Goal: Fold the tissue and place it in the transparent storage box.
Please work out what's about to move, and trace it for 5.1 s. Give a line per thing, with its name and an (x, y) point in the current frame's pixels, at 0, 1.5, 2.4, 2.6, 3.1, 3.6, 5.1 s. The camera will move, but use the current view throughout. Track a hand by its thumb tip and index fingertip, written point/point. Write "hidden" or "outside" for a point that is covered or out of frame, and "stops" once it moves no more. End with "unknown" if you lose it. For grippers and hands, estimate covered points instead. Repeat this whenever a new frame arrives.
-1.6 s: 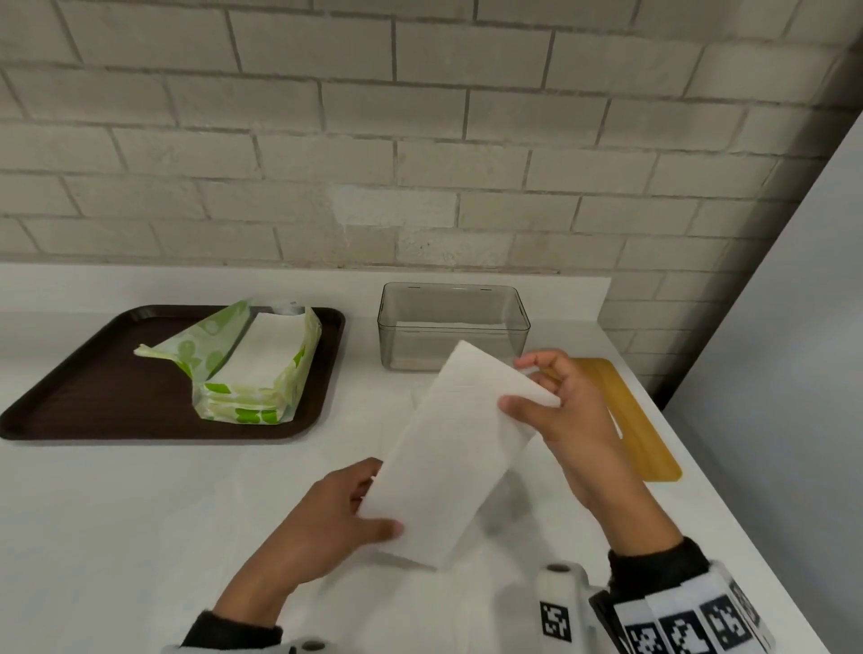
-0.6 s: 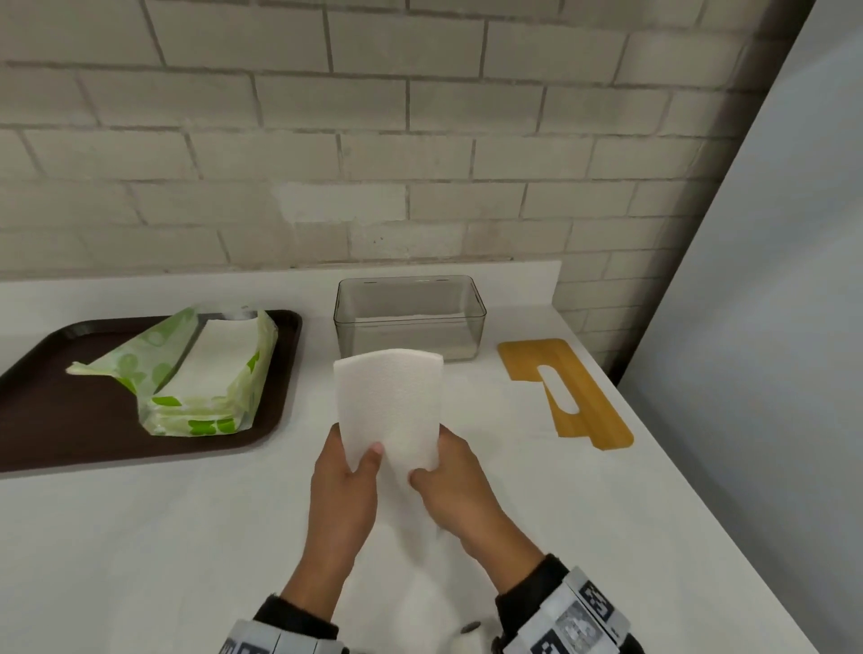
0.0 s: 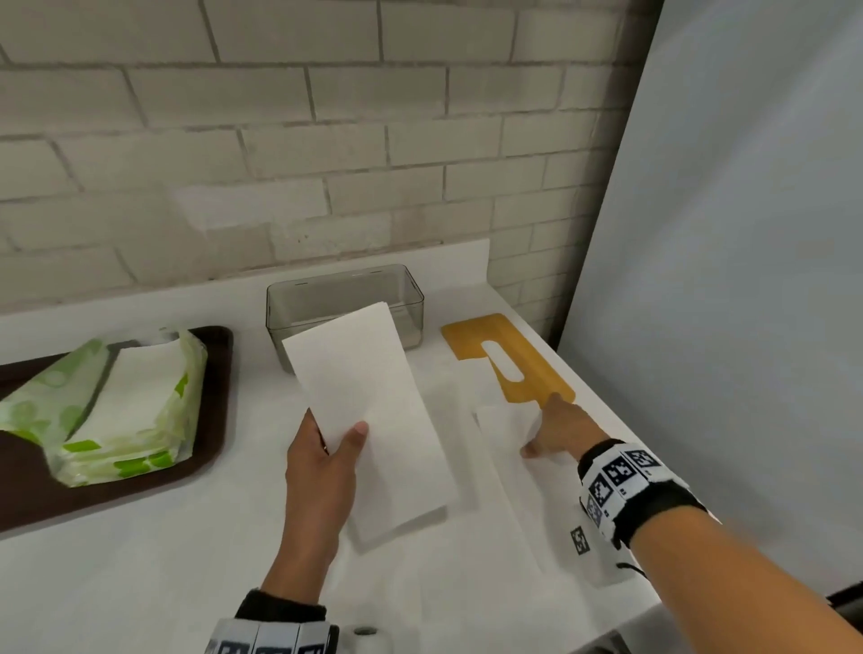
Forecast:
stack of folded white tissues: (374, 421) (354, 432) (340, 407) (308, 435) (370, 444) (376, 449) (368, 403)
folded white tissue: (519, 458) (367, 435) hidden hidden hidden hidden hidden
left hand: (361, 415)/(349, 396) (294, 369)/(327, 350) (319, 406)/(301, 381) (290, 407)/(257, 388) (290, 488)/(299, 459) (293, 469)/(297, 445) (357, 440)/(342, 400)
right hand: (518, 456)/(550, 410) (369, 349)/(374, 354) (330, 418)/(351, 364) (367, 483)/(351, 453) (429, 436)/(427, 409) (433, 440)/(429, 400) (372, 430)/(371, 397)

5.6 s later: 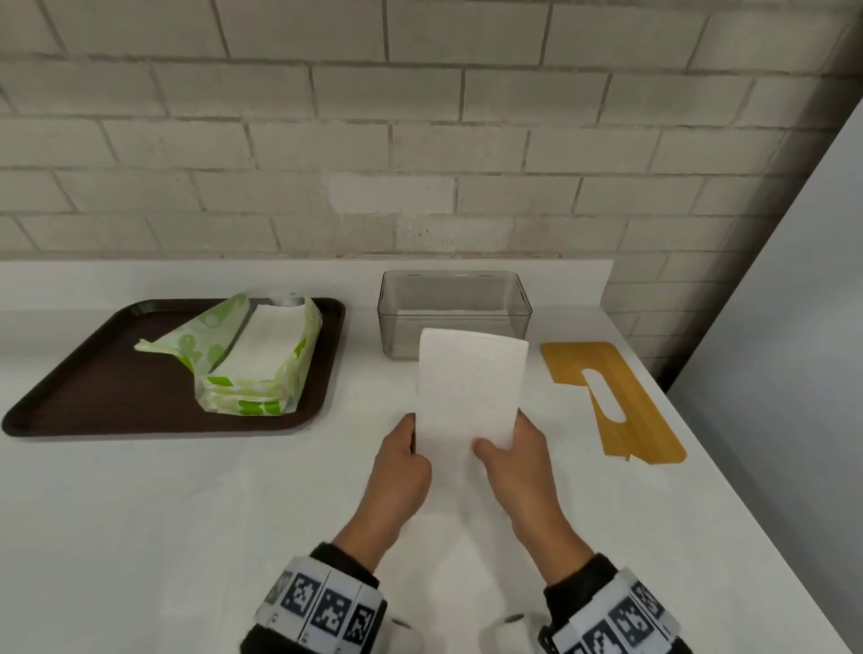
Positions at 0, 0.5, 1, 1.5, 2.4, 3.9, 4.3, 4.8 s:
stack of folded white tissues: (468, 402) (601, 358) (642, 366) (510, 252) (436, 321) (451, 327) stops
stack of folded white tissues: hidden (462, 499) (510, 480) (405, 405) (364, 455) (395, 454) (419, 438) (431, 469)
folded white tissue: hidden hidden hidden hidden hidden (541, 376) (515, 312) (433, 466)
left hand: (426, 451)/(447, 413) (430, 540)/(468, 523) (508, 474)/(508, 444) (408, 403)/(397, 377) (360, 474)/(368, 456) (367, 421)/(370, 410) (386, 402)/(414, 386) (404, 418)/(422, 413)
right hand: (475, 435)/(479, 402) (596, 379)/(605, 345) (630, 392)/(639, 364) (540, 249)/(524, 230) (462, 303)/(457, 301) (551, 306)/(551, 315) (560, 240)/(527, 247) (469, 350)/(467, 356)

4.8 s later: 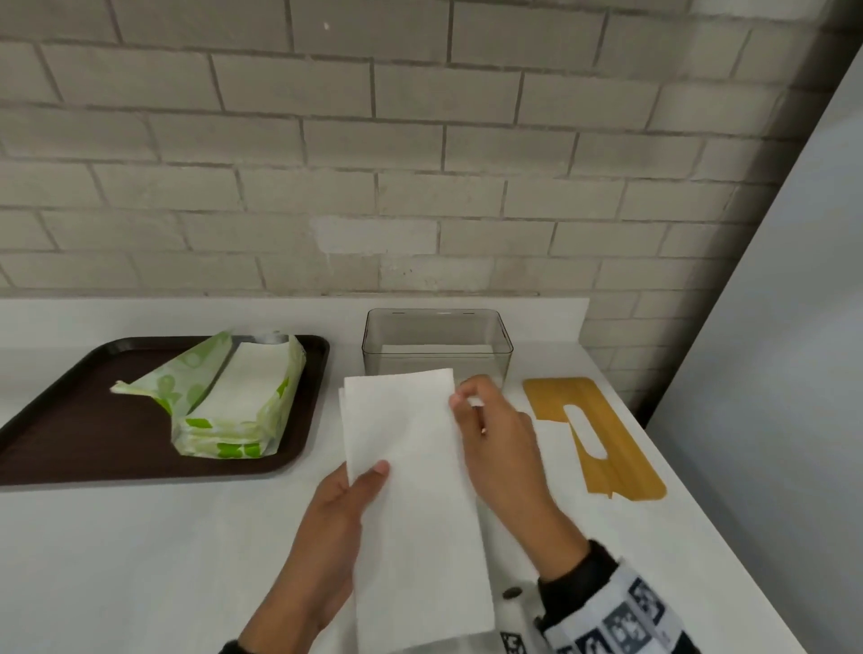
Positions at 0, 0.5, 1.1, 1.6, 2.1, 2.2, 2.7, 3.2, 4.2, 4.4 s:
stack of folded white tissues: (415, 512) (370, 522) (388, 516) (388, 536) (318, 550) (333, 546) (381, 543) (378, 526) (377, 489) (427, 510)
folded white tissue: hidden (543, 492) (513, 478) (391, 536) hidden hidden hidden hidden hidden hidden
folded white tissue: hidden hidden hidden (537, 492) (537, 492) (537, 492) (537, 492) (528, 490) (482, 417) (433, 503)
left hand: (388, 460)/(407, 454) (346, 477)/(364, 466) (364, 467)/(378, 457) (366, 491)/(385, 474) (301, 514)/(317, 491) (314, 513)/(328, 490) (367, 510)/(382, 489) (357, 481)/(373, 467) (346, 439)/(366, 428) (361, 424)/(401, 426)
right hand: (452, 391)/(450, 396) (532, 523)/(533, 490) (537, 398)/(529, 395) (408, 409)/(405, 386) (554, 494)/(586, 494) (552, 507)/(584, 498) (547, 501)/(552, 461) (520, 436)/(510, 419) (521, 325)/(492, 347) (452, 379)/(442, 404)

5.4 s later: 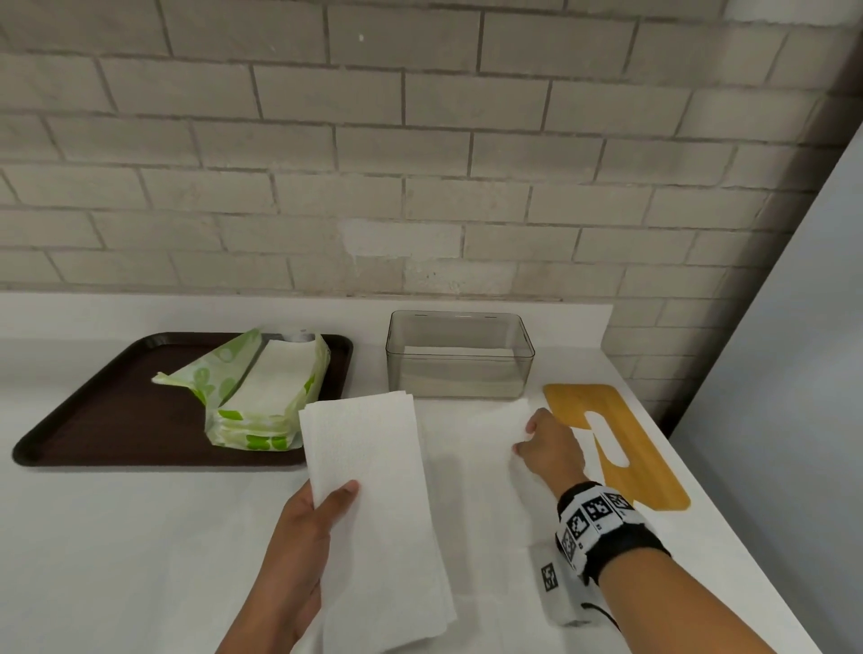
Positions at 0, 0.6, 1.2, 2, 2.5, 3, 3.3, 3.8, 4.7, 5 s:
stack of folded white tissues: (378, 519) (433, 501) (447, 450) (414, 440) (440, 446) (459, 444) (447, 478) (457, 490) (442, 447) (455, 432)
folded white tissue: (496, 458) (438, 501) hidden hidden hidden hidden hidden hidden hidden hidden
left hand: (355, 480)/(368, 468) (365, 434)/(419, 434) (422, 445)/(416, 404) (391, 401)/(383, 380) (428, 414)/(421, 392) (368, 456)/(375, 442) (371, 480)/(384, 462) (382, 486)/(385, 463) (415, 478)/(413, 433) (424, 463)/(419, 419)
right hand: (518, 444)/(528, 430) (459, 420)/(452, 419) (456, 428)/(474, 404) (456, 527)/(450, 499) (427, 511)/(432, 458) (529, 446)/(529, 425) (511, 484)/(501, 465) (530, 465)/(538, 442) (463, 463)/(476, 435) (473, 437)/(498, 407)

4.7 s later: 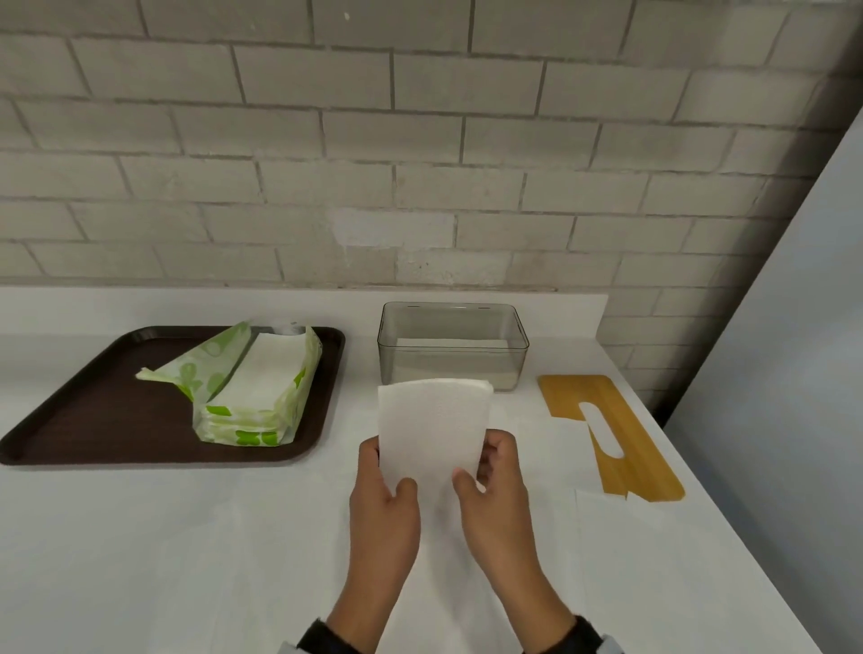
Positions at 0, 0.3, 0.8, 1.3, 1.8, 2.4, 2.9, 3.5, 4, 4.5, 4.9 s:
stack of folded white tissues: (433, 442) (446, 426) (444, 438) (454, 439) (406, 439) (296, 521) (301, 502) (431, 489) (318, 515) (275, 555) (288, 555)
folded white tissue: hidden hidden hidden hidden hidden (454, 489) (437, 428) (433, 489) hidden hidden hidden
left hand: (406, 473)/(404, 428) (414, 459)/(409, 414) (419, 467)/(415, 432) (427, 464)/(415, 430) (380, 435)/(371, 404) (264, 488)/(276, 470) (282, 469)/(302, 468) (383, 422)/(408, 419) (311, 486)/(305, 471) (263, 529)/(251, 513) (275, 529)/(273, 513)
right hand: (455, 458)/(468, 430) (465, 432)/(490, 401) (464, 447)/(469, 429) (453, 452)/(483, 421) (427, 482)/(418, 449) (428, 454)/(437, 460) (451, 399)/(441, 390) (452, 414)/(469, 446) (458, 417)/(443, 415) (367, 453)/(397, 453) (359, 448)/(391, 437)

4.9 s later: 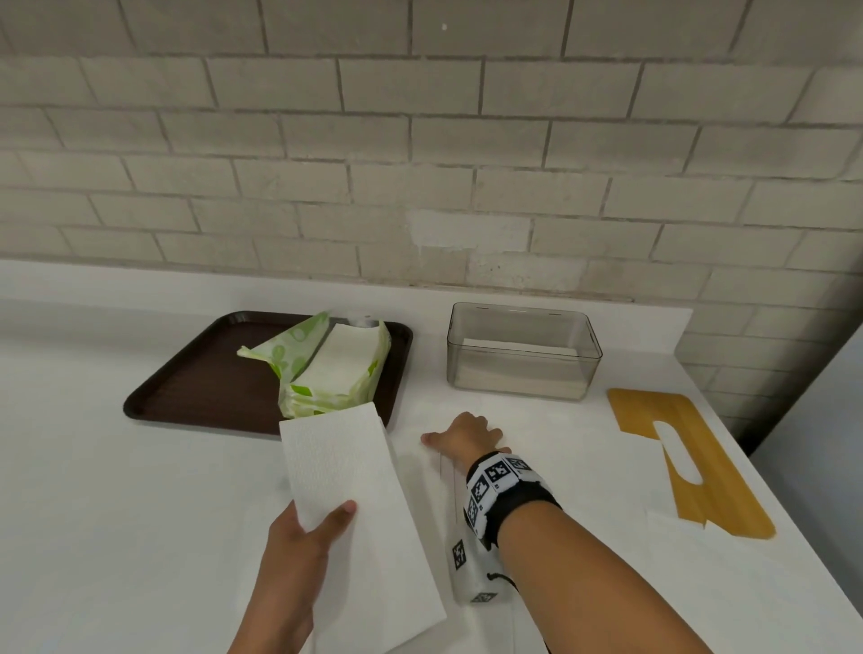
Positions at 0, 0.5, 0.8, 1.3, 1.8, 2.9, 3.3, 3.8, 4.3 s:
stack of folded white tissues: (361, 529) (370, 516) (397, 490) (482, 500) (508, 469) (540, 487) (539, 433) (532, 439) (527, 451)
folded white tissue: (465, 492) (460, 448) (488, 366) (484, 498) hidden hidden hidden hidden hidden
left hand: (351, 503)/(350, 488) (349, 475)/(357, 467) (378, 451)/(389, 445) (457, 447)/(458, 433) (439, 452)/(421, 421) (523, 494)/(524, 474) (517, 438)/(520, 413) (507, 475)/(502, 433) (501, 456)/(496, 430)
right hand: (424, 440)/(454, 433) (471, 370)/(478, 375) (528, 306)/(513, 292) (500, 403)/(532, 375) (573, 498)/(579, 486) (560, 432)/(557, 408) (545, 437)/(548, 410) (530, 462)/(547, 428) (534, 464)/(545, 427)

